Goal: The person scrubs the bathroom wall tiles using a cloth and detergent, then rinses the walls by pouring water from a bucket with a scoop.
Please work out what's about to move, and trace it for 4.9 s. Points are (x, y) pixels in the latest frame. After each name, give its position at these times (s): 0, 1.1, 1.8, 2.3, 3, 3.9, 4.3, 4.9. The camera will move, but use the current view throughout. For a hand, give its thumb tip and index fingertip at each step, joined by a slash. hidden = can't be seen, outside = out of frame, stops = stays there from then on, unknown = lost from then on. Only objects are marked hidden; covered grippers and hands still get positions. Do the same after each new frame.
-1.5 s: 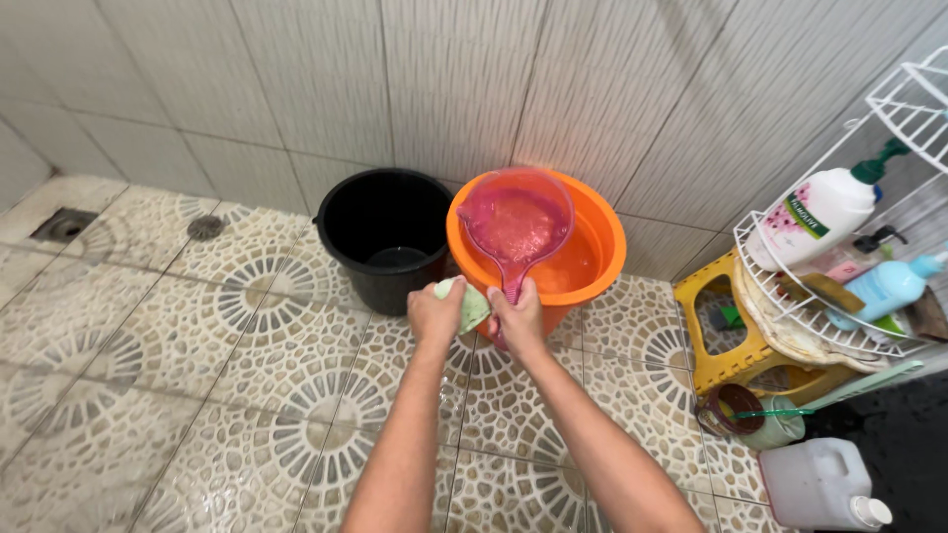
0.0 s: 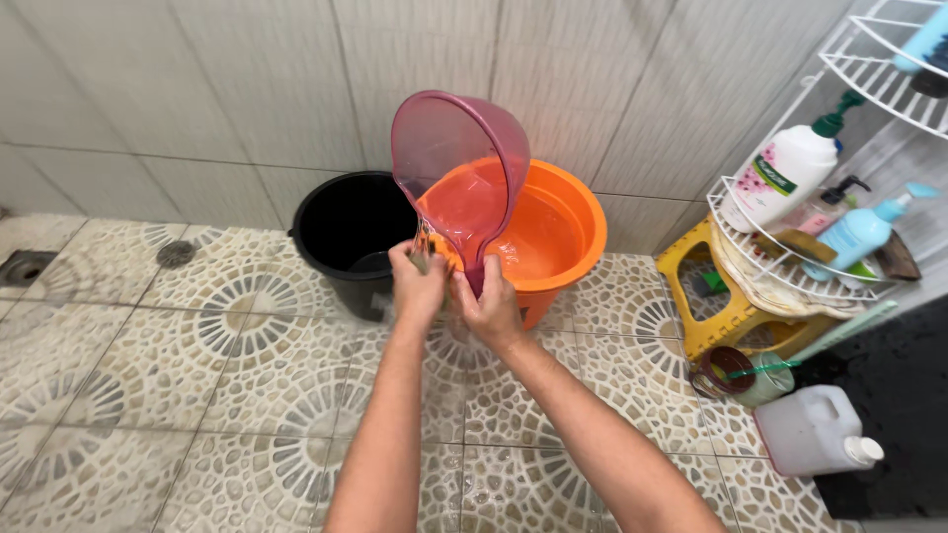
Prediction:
pink plastic water scoop: (461, 175) (515, 215) stops
green cloth: (424, 261) (718, 280) (792, 229) (812, 227) stops
left hand: (435, 255)/(416, 246) (681, 276)/(666, 248) (625, 262)/(623, 237) (558, 263)/(557, 239) (311, 187)/(289, 159) unknown
right hand: (461, 273)/(478, 266) (725, 269)/(728, 266) (795, 254)/(802, 224) (665, 226)/(672, 203) (378, 164)/(359, 155) outside unknown

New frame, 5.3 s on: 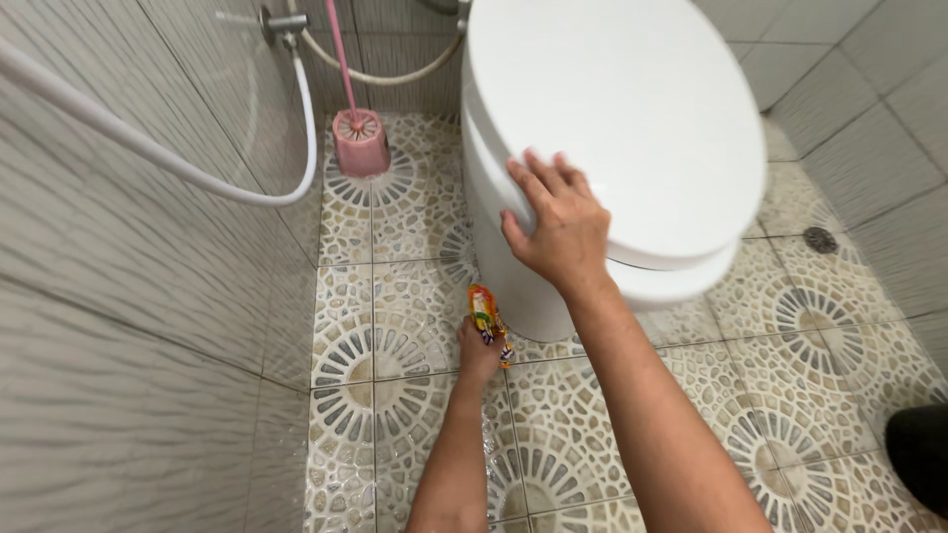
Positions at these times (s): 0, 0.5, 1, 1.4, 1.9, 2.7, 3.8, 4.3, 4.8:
orange detergent packet: (487, 321) (779, 378) outside outside hidden outside outside hidden hidden
left hand: (502, 337)/(475, 318) (762, 401)/(750, 372) outside outside outside outside outside outside outside
right hand: (513, 216)/(516, 157) (816, 401)/(850, 372) outside outside unknown

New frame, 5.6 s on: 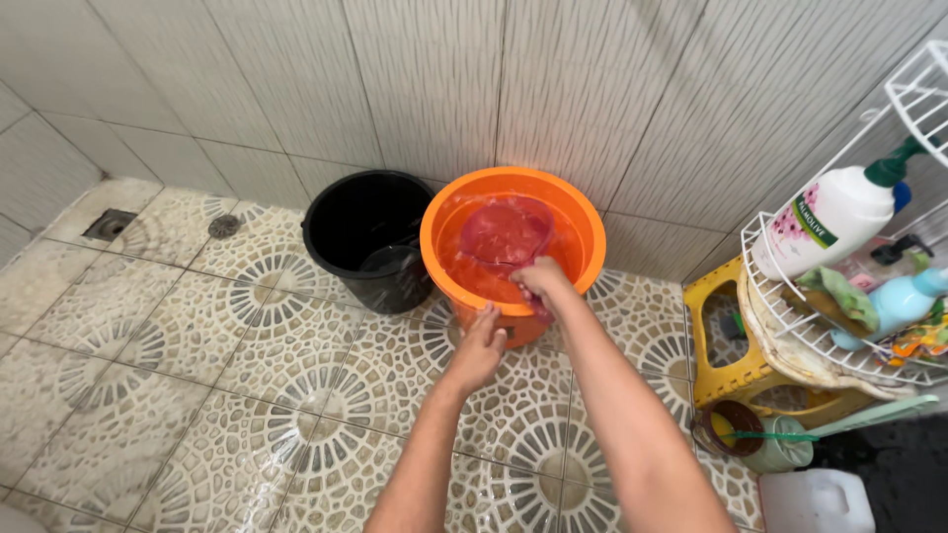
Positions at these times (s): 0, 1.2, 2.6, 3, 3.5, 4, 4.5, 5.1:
pink plastic water scoop: (507, 237) (364, 226) (385, 214) outside hidden hidden hidden hidden
left hand: (505, 332)/(500, 307) (366, 335)/(393, 328) (258, 309)/(264, 294) outside unknown
right hand: (511, 284)/(520, 285) (362, 313)/(370, 304) (422, 256)/(433, 260) outside unknown

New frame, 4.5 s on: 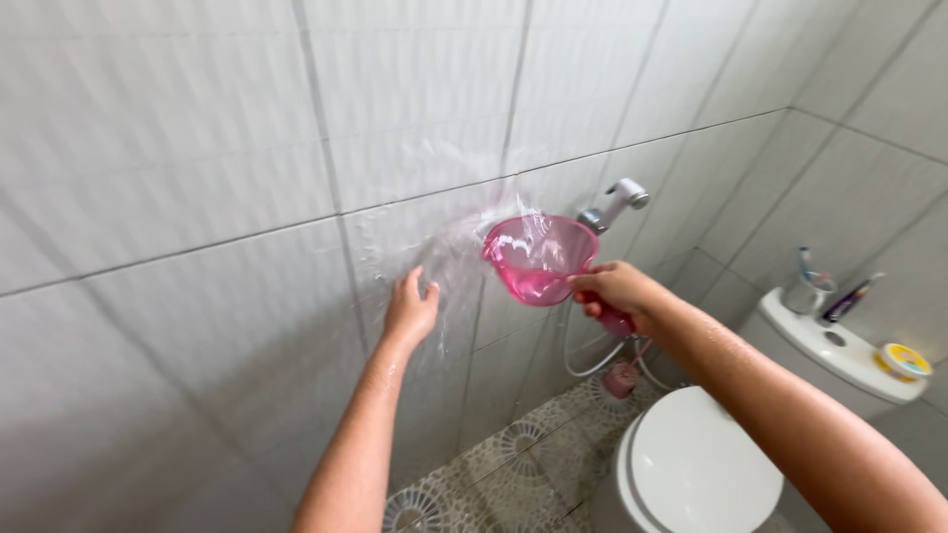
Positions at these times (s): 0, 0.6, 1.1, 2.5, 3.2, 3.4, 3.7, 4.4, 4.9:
pink plastic water scoop: (542, 261) (416, 360) (356, 383) (469, 311) (435, 311) (354, 341) (218, 353) outside hidden
left hand: (435, 286)/(419, 269) (297, 371)/(289, 343) (241, 369)/(229, 332) (228, 468)/(224, 426) (351, 426)/(342, 405) (330, 409)/(350, 411) (183, 459)/(223, 430) outside unknown
right hand: (572, 288)/(571, 298) (459, 359)/(459, 378) (405, 373)/(405, 390) (457, 368)/(473, 345) (439, 350)/(444, 348) (356, 381)/(345, 406) (220, 426)/(210, 439) outside unknown

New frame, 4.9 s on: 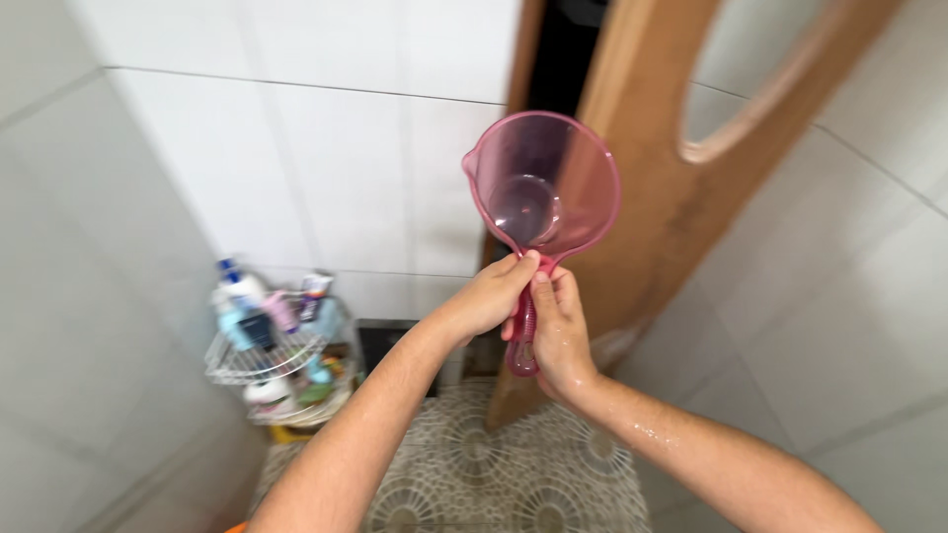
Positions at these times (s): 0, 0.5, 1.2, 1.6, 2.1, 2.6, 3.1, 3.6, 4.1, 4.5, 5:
pink plastic water scoop: (541, 190) (117, 281) (124, 410) (174, 504) outside outside outside outside (359, 479) (425, 423) (478, 396)
left hand: (533, 252)/(553, 281) (142, 360)/(198, 376) (150, 519)/(185, 487) outside outside outside outside outside (392, 502)/(395, 493) (451, 463)/(448, 460) (483, 462)/(475, 455)
right hand: (544, 271)/(528, 277) (165, 377)/(155, 386) (205, 486)/(207, 465) outside outside outside outside outside (396, 504)/(393, 504) (450, 446)/(443, 451) (486, 421)/(484, 421)

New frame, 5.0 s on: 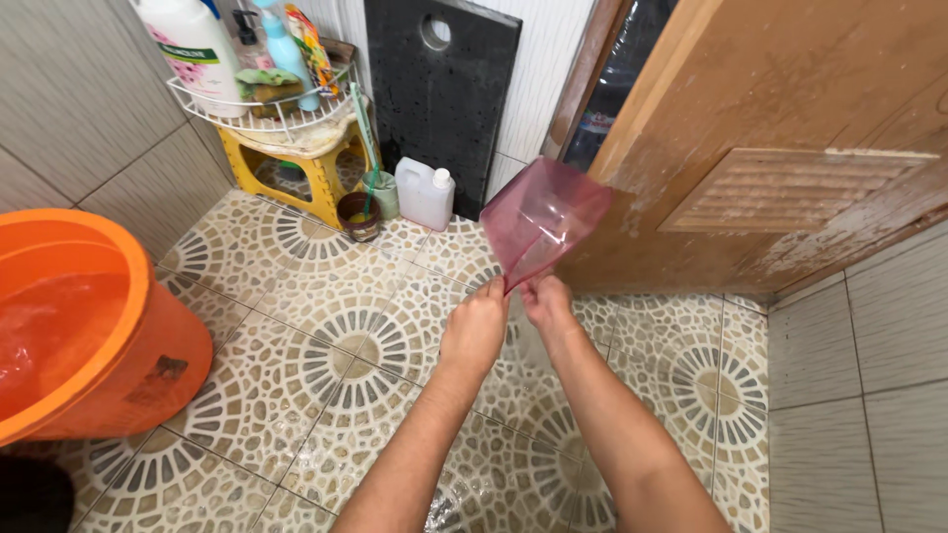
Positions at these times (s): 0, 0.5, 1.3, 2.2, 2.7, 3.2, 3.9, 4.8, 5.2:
pink plastic water scoop: (542, 221) (284, 152) outside outside (115, 214) (292, 207) (25, 322) outside outside
left hand: (505, 297)/(496, 282) (320, 257)/(311, 253) (95, 380)/(65, 376) (108, 379)/(71, 379) (231, 332)/(246, 317) (209, 364)/(202, 354) (125, 405)/(70, 379) (97, 423)/(64, 398) (7, 502)/(29, 465)
right hand: (540, 269)/(537, 267) (341, 250)/(308, 257) (84, 354)/(76, 319) (60, 327)/(77, 323) (174, 320)/(191, 309) (301, 291)/(305, 252) (90, 332)/(100, 325) (5, 417)/(35, 399) outside

